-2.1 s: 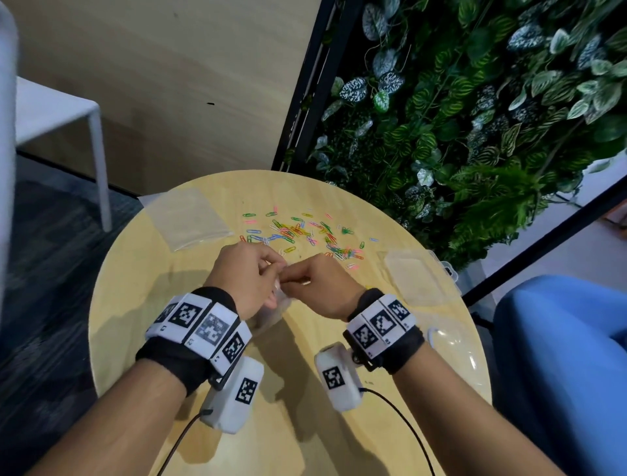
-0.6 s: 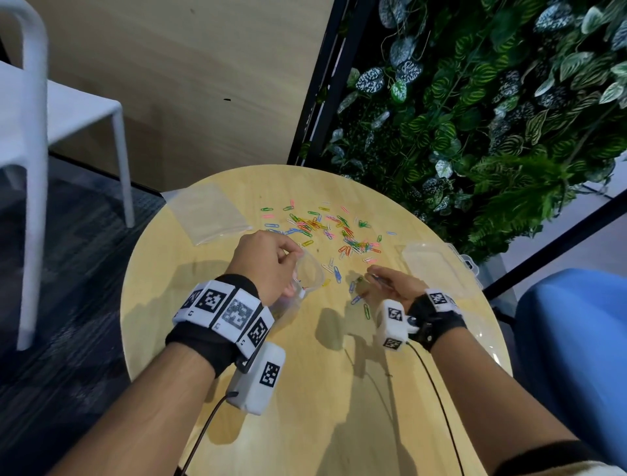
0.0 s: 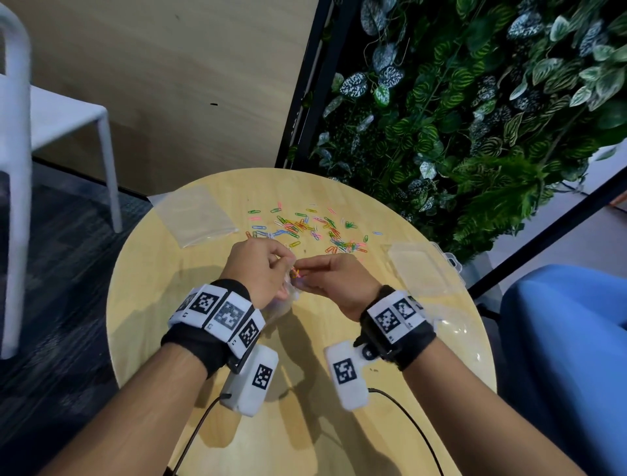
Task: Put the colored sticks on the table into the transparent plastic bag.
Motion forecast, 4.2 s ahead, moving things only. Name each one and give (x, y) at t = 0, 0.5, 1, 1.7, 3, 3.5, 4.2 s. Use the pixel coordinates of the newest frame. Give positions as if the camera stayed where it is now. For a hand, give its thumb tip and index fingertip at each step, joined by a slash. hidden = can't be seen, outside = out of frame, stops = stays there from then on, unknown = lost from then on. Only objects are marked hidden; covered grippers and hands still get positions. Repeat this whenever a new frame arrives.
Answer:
transparent plastic bag: (281, 299) (267, 287) (242, 280) (250, 276) (262, 293) (266, 298) (258, 270)
left hand: (289, 256)/(294, 262) (259, 246)/(269, 249) (235, 240)/(244, 241) (242, 241)/(252, 243) (268, 249)/(275, 252) (268, 252)/(274, 254) (254, 227)/(263, 234)
right hand: (304, 280)/(296, 270) (335, 295)/(357, 277) (305, 262)/(324, 270) (321, 248)/(321, 251) (284, 273)/(269, 261) (291, 274)/(269, 278) (355, 237)/(361, 229)

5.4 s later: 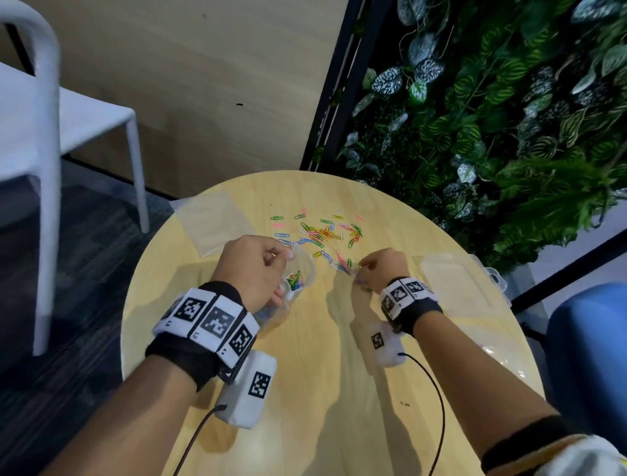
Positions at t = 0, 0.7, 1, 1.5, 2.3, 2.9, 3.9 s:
transparent plastic bag: (287, 289) (283, 301) (282, 301) (243, 286) (240, 271) (264, 280) (246, 272)
left hand: (281, 252)/(293, 259) (290, 254)/(296, 263) (285, 252)/(294, 258) (234, 239)/(245, 246) (228, 236)/(240, 245) (257, 244)/(267, 253) (232, 232)/(244, 240)
right hand: (364, 270)/(363, 270) (312, 263)/(301, 264) (295, 276)/(294, 276) (337, 293)/(374, 301) (328, 255)/(326, 259) (353, 237)/(344, 237) (286, 212)/(278, 217)

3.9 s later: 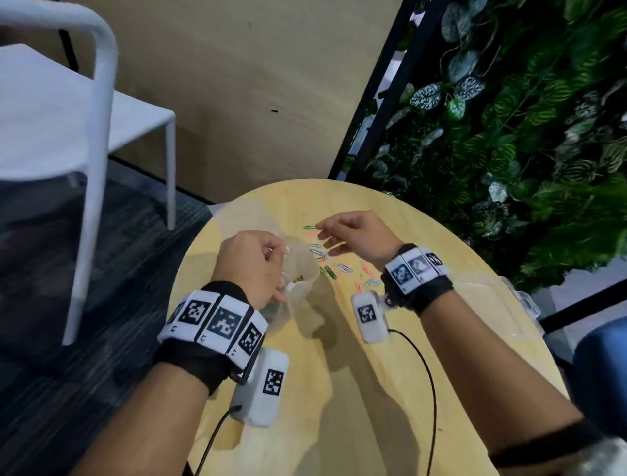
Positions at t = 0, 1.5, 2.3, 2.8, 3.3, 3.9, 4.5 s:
transparent plastic bag: (292, 286) (304, 292) (264, 290) (268, 286) (282, 291) (313, 295) (330, 310)
colored paper clips: (329, 260) (354, 253) (377, 248) stops
left hand: (281, 245)/(292, 253) (294, 256)/(303, 267) (250, 239)/(260, 247) (257, 245)/(270, 253) (275, 251)/(284, 262) (304, 263)/(316, 276) (335, 268)/(341, 279)
right hand: (329, 226)/(319, 230) (350, 247)/(349, 240) (325, 241)/(311, 228) (348, 284)/(348, 262) (373, 298)/(369, 303) (375, 306)/(385, 313) (346, 283)/(339, 283)

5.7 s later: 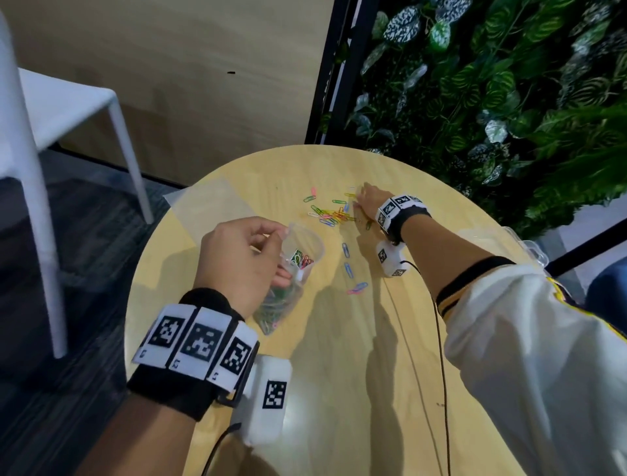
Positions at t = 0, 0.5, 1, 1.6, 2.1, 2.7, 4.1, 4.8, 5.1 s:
transparent plastic bag: (288, 277) (292, 278) (302, 278) (299, 290) (275, 275) (281, 277) (290, 301) (277, 276) (283, 278)
colored paper clips: (333, 213) (325, 217) (318, 219) (318, 219) (318, 219) (284, 272) (285, 303) (284, 271) (288, 273)
left hand: (280, 232)/(288, 234) (284, 233)/(292, 235) (300, 240)/(306, 245) (301, 241)/(307, 243) (260, 232)/(268, 233) (266, 235)/(272, 237) (292, 248)/(298, 254) (261, 236)/(271, 242) (268, 238)/(277, 245)
right hand: (357, 197)/(363, 194) (342, 224)/(341, 229) (376, 236)/(373, 235) (320, 257)/(313, 256) (336, 190)/(348, 176) (315, 241)/(311, 228) (302, 270)/(303, 271) (323, 225)/(328, 206) (334, 246)/(332, 225)

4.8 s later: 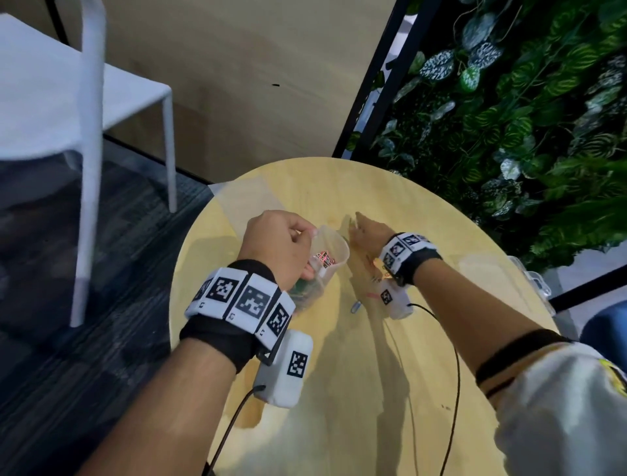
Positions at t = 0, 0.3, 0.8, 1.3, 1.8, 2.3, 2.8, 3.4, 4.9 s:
transparent plastic bag: (318, 265) (323, 267) (339, 273) (342, 279) (343, 283) (343, 292) (348, 282) (342, 280) (335, 296)
colored paper clips: (319, 264) (323, 266) (336, 272) (339, 277) (341, 278) (340, 288) (344, 279) (339, 277) (340, 284)
left hand: (309, 229)/(316, 235) (315, 231)/(322, 238) (330, 240)/(337, 247) (337, 244)/(343, 253) (345, 246)/(348, 254) (351, 252)/(357, 261) (340, 246)/(350, 257) (331, 241)/(340, 252) (340, 251)/(346, 259)
right hand: (349, 231)/(354, 215) (358, 251)/(356, 233) (376, 298)/(372, 284) (382, 298)/(386, 302) (395, 246)/(386, 245) (357, 276)/(349, 276) (383, 329)/(409, 323) (354, 301)/(366, 293) (359, 269)/(353, 265)

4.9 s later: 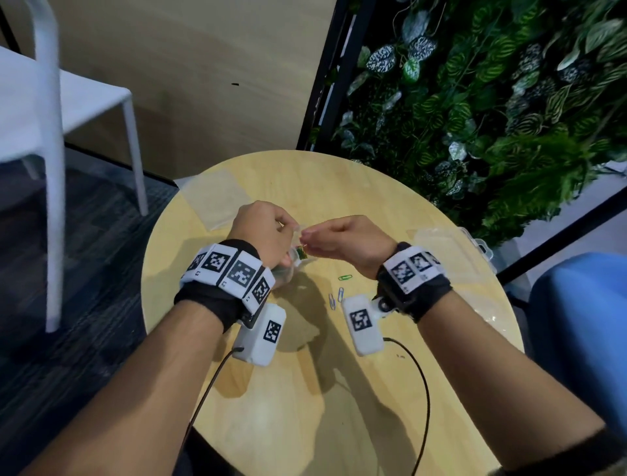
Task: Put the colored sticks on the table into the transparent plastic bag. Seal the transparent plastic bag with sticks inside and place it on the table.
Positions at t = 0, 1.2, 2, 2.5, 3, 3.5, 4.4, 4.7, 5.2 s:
transparent plastic bag: (290, 263) (287, 257) (286, 259) (282, 278) (305, 305) (253, 315) (242, 288) (242, 290) (238, 292)
colored paper clips: (297, 255) (287, 255) (284, 258) (288, 269) (302, 313) (251, 326) (237, 301) (238, 305) (235, 306)
left hand: (291, 223)/(297, 231) (271, 222)/(283, 232) (270, 221)/(284, 232) (284, 229)/(290, 237) (306, 264)/(316, 259) (259, 260)/(254, 266) (228, 241)/(227, 248) (230, 242)/(228, 247) (222, 238)/(222, 245)
right hand: (309, 238)/(305, 236) (334, 305)/(330, 309) (342, 261)/(344, 259) (306, 255)/(301, 253) (316, 256)/(316, 258) (267, 259)/(267, 268) (291, 245)/(293, 254) (278, 258)/(274, 262) (233, 235)/(235, 241)

